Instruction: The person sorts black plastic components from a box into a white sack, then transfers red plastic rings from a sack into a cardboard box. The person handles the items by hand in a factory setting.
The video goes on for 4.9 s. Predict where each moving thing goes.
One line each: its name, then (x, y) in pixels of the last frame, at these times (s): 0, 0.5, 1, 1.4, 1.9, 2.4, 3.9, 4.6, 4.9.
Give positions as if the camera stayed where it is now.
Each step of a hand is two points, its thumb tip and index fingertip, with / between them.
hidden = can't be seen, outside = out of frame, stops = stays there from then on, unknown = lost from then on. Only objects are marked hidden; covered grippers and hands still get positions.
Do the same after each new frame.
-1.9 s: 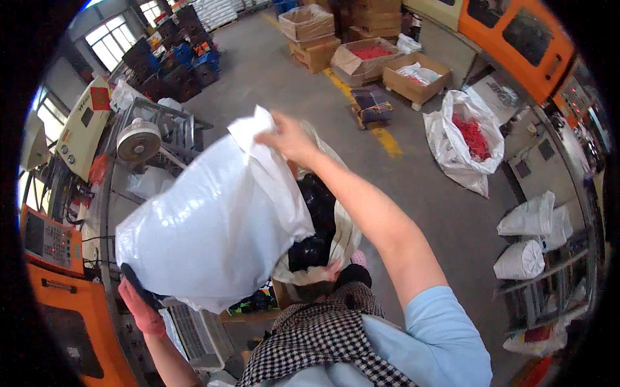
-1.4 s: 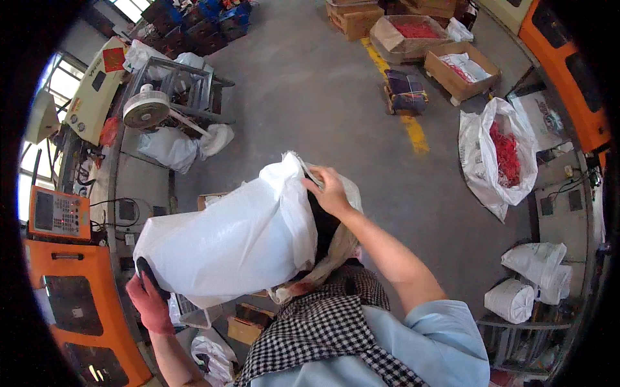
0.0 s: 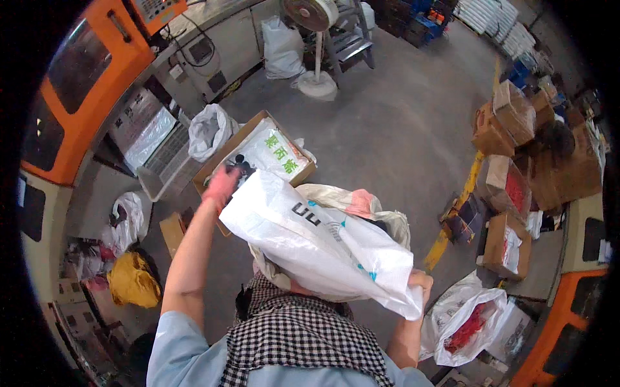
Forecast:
small white woven sack: (320, 247) (323, 247) (328, 222) (348, 217) (362, 211) (209, 152) (216, 253) (223, 252) (223, 252)
large beige sack of black plastic parts: (344, 218) (344, 218) (344, 218) (344, 218) (356, 247) (350, 229) (350, 229) (328, 225) (330, 239)
pink and black work glove: (223, 184) (223, 171) (223, 148) (248, 198) (249, 214) (84, 228) (203, 279) (261, 272) (245, 292)
left hand: (235, 170)/(232, 169) (289, 160)/(299, 163) (261, 171)/(267, 116) (281, 192)/(293, 176) (290, 204)/(309, 182) (80, 186)/(81, 172) (211, 268)/(202, 265) (270, 260)/(263, 248) (242, 271)/(245, 263)
right hand: (403, 283)/(399, 285) (413, 306)/(403, 303) (409, 268)/(378, 263) (413, 234)/(435, 215) (415, 253)/(419, 246) (335, 266)/(362, 230) (269, 301)/(269, 292) (396, 218)/(396, 210) (421, 216)/(411, 212)

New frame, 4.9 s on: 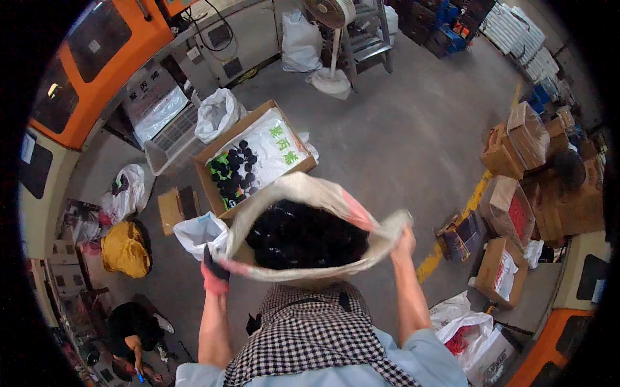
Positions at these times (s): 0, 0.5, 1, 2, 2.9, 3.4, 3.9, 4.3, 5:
large beige sack of black plastic parts: (308, 232) (300, 236) (296, 229) (285, 233) (287, 202) (321, 212) (297, 218) stops
pink and black work glove: (214, 273) (208, 273) (186, 256) (284, 226) (265, 165) (335, 312) (374, 349) (320, 369) (236, 326)
left hand: (213, 252)/(218, 245) (204, 243)/(210, 234) (182, 231)/(179, 230) (292, 223)/(298, 207) (291, 164)/(282, 155) (346, 304)/(354, 292) (362, 345)/(372, 333) (328, 360)/(330, 347) (206, 334)/(212, 334)
right hand: (406, 222)/(397, 216) (396, 228)/(385, 225) (405, 216)/(395, 206) (292, 238)/(293, 226) (341, 249)/(345, 243) (347, 331)/(383, 321) (404, 335)/(404, 331) (340, 347)/(338, 344) (251, 302)/(256, 302)

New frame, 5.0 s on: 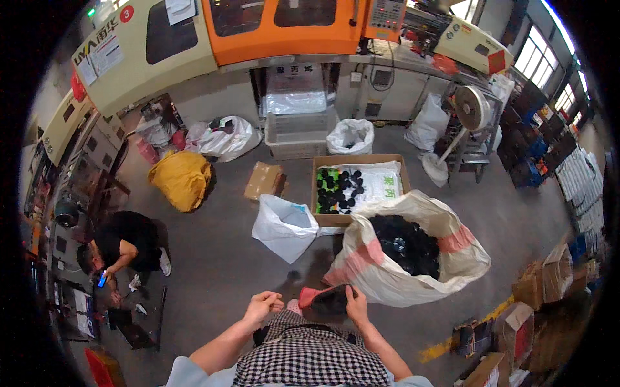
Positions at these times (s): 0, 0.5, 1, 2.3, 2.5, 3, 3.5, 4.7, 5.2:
pink and black work glove: (325, 300) (305, 220) (304, 190) (309, 194) (309, 194) (309, 194) hidden hidden hidden
left hand: (275, 294)/(281, 298) (235, 308)/(240, 313) (246, 312)/(251, 319) (257, 306)/(257, 307) (250, 292)/(249, 291) (233, 295)/(233, 292) (232, 252)/(235, 252) (278, 308)/(282, 300) (359, 359)/(368, 351)
right hand: (348, 288)/(347, 291) (314, 218)/(316, 220) (314, 197)/(315, 196) (307, 223)/(308, 214) (307, 233)/(310, 228) (292, 266)/(299, 264) (274, 262)/(281, 258) (320, 345)/(329, 339) outside

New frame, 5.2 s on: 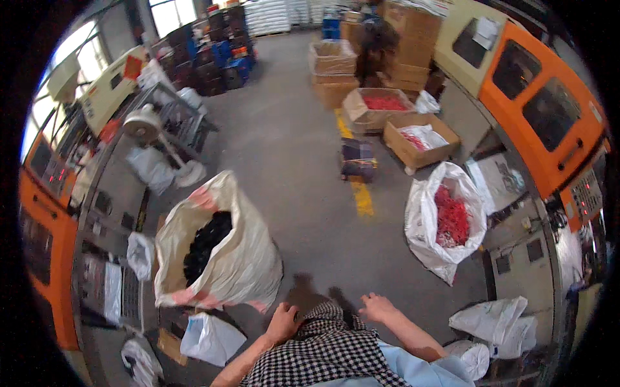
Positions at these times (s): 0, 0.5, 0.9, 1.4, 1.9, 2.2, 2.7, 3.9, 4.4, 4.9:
left hand: (302, 320)/(297, 310) (345, 270)/(347, 264) (351, 217)/(354, 216) (365, 217)/(368, 217) (372, 218)/(372, 217) (366, 220)/(365, 220) (349, 230)/(347, 230) (306, 217)/(303, 219) (291, 199)/(288, 205) (270, 179)/(269, 184)
right hand: (360, 313)/(364, 301) (376, 292)/(379, 288) (380, 254)/(382, 254) (394, 253)/(397, 255) (396, 257)/(399, 260) (397, 258)/(400, 260) (399, 262)/(399, 263) (374, 217)/(377, 218) (356, 184)/(359, 187) (303, 118)/(305, 118)

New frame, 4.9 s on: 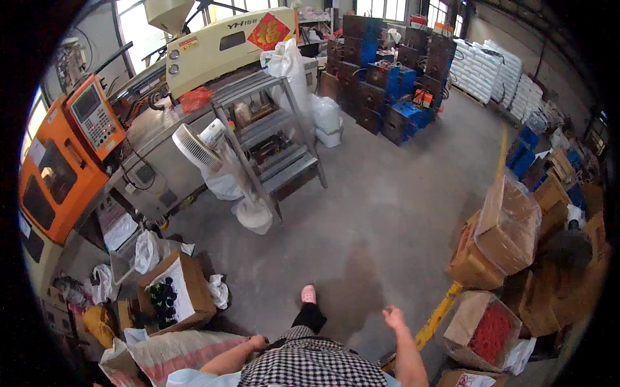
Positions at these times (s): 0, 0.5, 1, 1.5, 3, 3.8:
left hand: (269, 344)/(267, 342) (276, 260)/(272, 262) (308, 258)/(303, 261) (324, 227)/(321, 229) (367, 196)/(370, 198) (372, 195)/(375, 200)
right hand: (379, 315)/(384, 312) (359, 309)/(361, 311) (384, 271)/(388, 274) (402, 262)/(403, 266) (427, 102)/(439, 93) (426, 106)/(432, 95)

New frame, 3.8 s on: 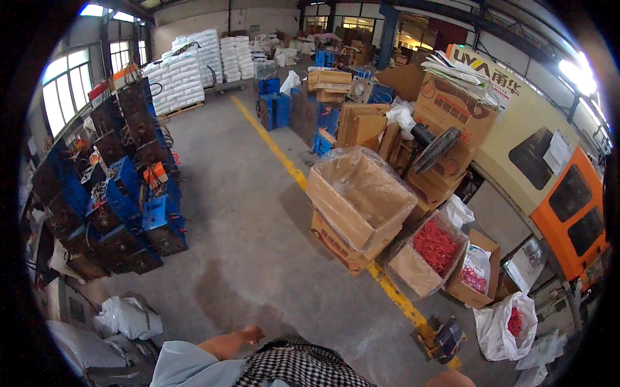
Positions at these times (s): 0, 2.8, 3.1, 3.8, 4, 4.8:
left hand: (253, 341)/(259, 339) (354, 322)/(355, 320) (396, 310)/(393, 308) (451, 316)/(450, 318) (455, 316)/(454, 318) (493, 306)/(490, 305)

